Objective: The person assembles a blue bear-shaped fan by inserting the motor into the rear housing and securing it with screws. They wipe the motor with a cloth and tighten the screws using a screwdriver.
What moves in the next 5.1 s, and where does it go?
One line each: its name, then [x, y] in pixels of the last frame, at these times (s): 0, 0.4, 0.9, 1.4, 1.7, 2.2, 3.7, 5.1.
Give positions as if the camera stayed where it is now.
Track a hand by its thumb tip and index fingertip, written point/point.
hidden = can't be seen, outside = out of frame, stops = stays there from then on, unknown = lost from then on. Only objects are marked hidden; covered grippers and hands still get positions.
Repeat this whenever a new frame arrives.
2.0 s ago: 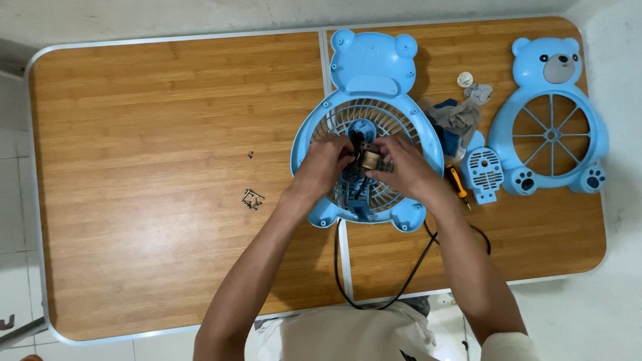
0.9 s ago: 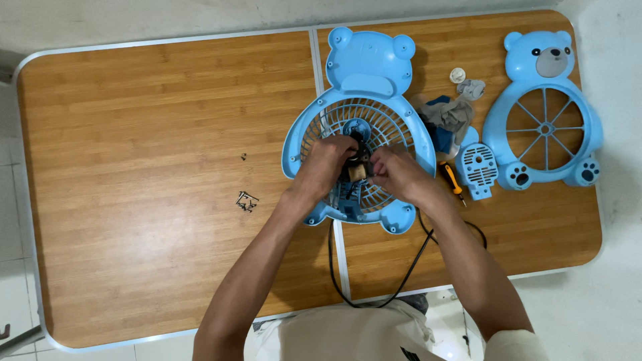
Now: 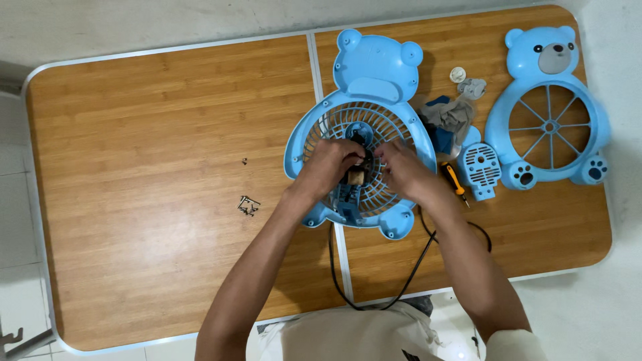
left hand: [358, 160]/[363, 153] [332, 152]/[344, 139] [331, 171]/[335, 168] [326, 168]/[338, 163] [325, 167]/[338, 160] [329, 174]/[342, 164] [326, 181]/[340, 170] [288, 156]/[284, 130]
right hand: [382, 171]/[378, 154] [363, 145]/[361, 136] [366, 135]/[367, 130] [360, 145]/[365, 135] [359, 144]/[366, 135] [357, 157]/[364, 145] [369, 167]/[371, 151] [357, 183]/[355, 144]

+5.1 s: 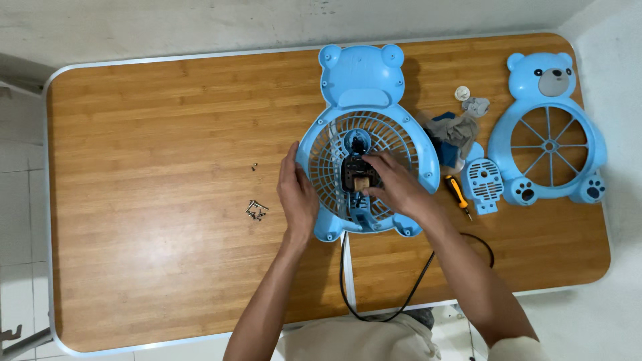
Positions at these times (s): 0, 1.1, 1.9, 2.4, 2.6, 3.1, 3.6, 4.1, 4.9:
black fan motor with copper coil: [360, 175] [362, 175] [366, 174] [366, 173] [367, 173] [368, 170] [366, 166] [374, 166] [374, 166]
black power cord with plug: [418, 282] [418, 282] [418, 282] [418, 282] [418, 282] [418, 282] [418, 282] [418, 282] [436, 276]
small black wired switch: [358, 146] [357, 142] [359, 144] [360, 140] [361, 140] [362, 136] [368, 134] stops
left hand: [298, 167]/[296, 142] [304, 164]/[295, 140] [360, 174]/[362, 158] [357, 176]/[362, 160] [356, 178]/[362, 161] [351, 177]/[363, 157] [357, 172]/[361, 153] [336, 177]/[332, 155] [328, 202]/[315, 178]
right hand: [364, 195]/[363, 158] [359, 152]/[364, 138] [368, 153]/[363, 138] [369, 150]/[364, 136] [369, 149]/[365, 138] [368, 145]/[367, 135] [385, 145]/[391, 135] [349, 260]/[357, 255] [351, 236]/[351, 233]

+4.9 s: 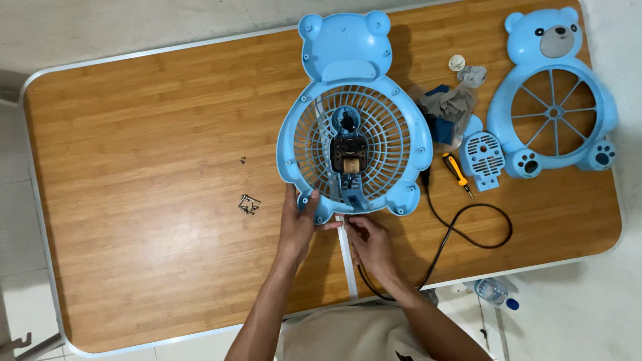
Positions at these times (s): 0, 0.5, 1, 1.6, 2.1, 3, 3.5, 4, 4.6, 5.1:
blue bear-shaped rear fan housing: [352, 115] [350, 106] [350, 102] [353, 101] [356, 101] [349, 104] stops
left hand: [317, 193]/[303, 169] [317, 183]/[287, 162] [342, 203]/[347, 187] [342, 203]/[349, 194] [345, 204]/[349, 200] [339, 209]/[346, 201] [346, 191]/[353, 187] [357, 180]/[356, 180] [360, 181]/[357, 183] [359, 184]/[354, 189]
right hand: [346, 227]/[346, 224] [350, 213]/[350, 207] [355, 209]/[352, 206] [361, 215]/[363, 206] [370, 178]/[369, 177] [371, 174]/[363, 167] [374, 171]/[370, 166] [364, 146]/[361, 139] [349, 122]/[351, 107] [349, 118]/[348, 104]

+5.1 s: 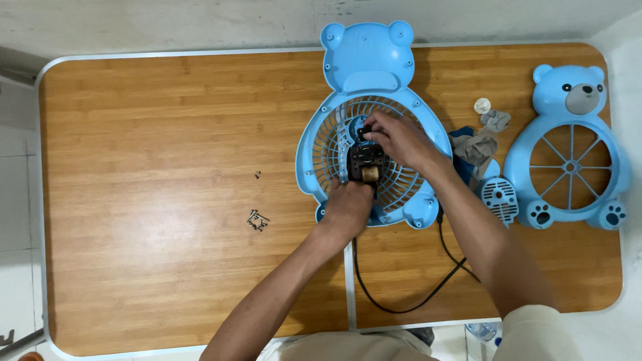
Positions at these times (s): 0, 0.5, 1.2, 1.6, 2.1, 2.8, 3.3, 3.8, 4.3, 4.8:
small black wired switch: [365, 131] [365, 130] [365, 125] [365, 121] [365, 117] [367, 116] [363, 122] [360, 124] hidden hidden
left hand: [370, 203]/[365, 207] [364, 168]/[366, 142] [359, 164]/[369, 143] [357, 165]/[367, 145] [357, 166]/[367, 145] [360, 164]/[368, 145] [357, 167]/[367, 145] [361, 162]/[356, 138] [340, 160]/[348, 114] [338, 148]/[350, 124]
right hand: [368, 137]/[368, 125] [368, 136]/[365, 124] [367, 131]/[366, 117] [369, 126]/[365, 113] [371, 124]/[365, 110] [369, 118]/[368, 108] [377, 124]/[356, 107] [372, 130]/[357, 122] [367, 125]/[359, 121] [367, 127]/[357, 123]

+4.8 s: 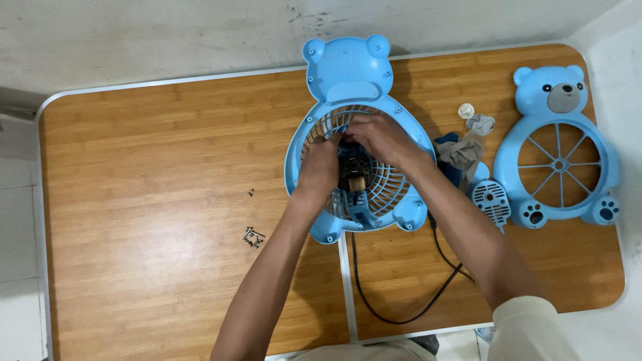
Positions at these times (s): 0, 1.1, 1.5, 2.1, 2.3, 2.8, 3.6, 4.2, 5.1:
left hand: [328, 160]/[338, 136] [330, 156]/[340, 140] [335, 162]/[341, 143] [349, 176]/[352, 155] [348, 175]/[354, 157] [343, 180]/[352, 158] [338, 170]/[347, 148] [332, 160]/[336, 142] [339, 165]/[346, 146]
right hand: [354, 138]/[344, 134] [358, 153]/[349, 133] [356, 151]/[349, 137] [364, 151]/[356, 136] [361, 152]/[355, 136] [354, 146]/[355, 137] [354, 137]/[358, 132] [359, 135]/[364, 138] [361, 132]/[365, 123]

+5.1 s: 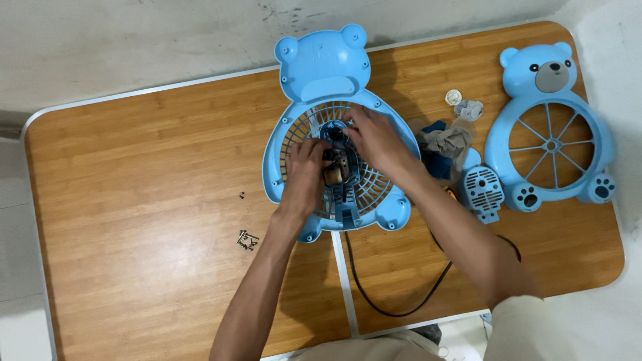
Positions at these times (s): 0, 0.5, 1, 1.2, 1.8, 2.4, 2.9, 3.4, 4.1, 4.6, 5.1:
left hand: [324, 164]/[330, 145] [326, 174]/[340, 146] [302, 151]/[303, 143] [286, 160]/[287, 129] [289, 168]/[274, 137] [282, 184]/[281, 140] [285, 185]/[285, 144] [329, 159]/[340, 142] [335, 139]/[345, 127] [325, 144]/[340, 127] [325, 134]/[342, 118]
right hand: [343, 129]/[347, 119] [357, 157]/[346, 138] [353, 165]/[350, 151] [351, 168]/[355, 155] [330, 184]/[351, 196] [335, 184]/[354, 184] [333, 188]/[352, 189] [364, 144]/[365, 137] [360, 147]/[359, 144] [361, 147]/[358, 143] [360, 141]/[359, 129]

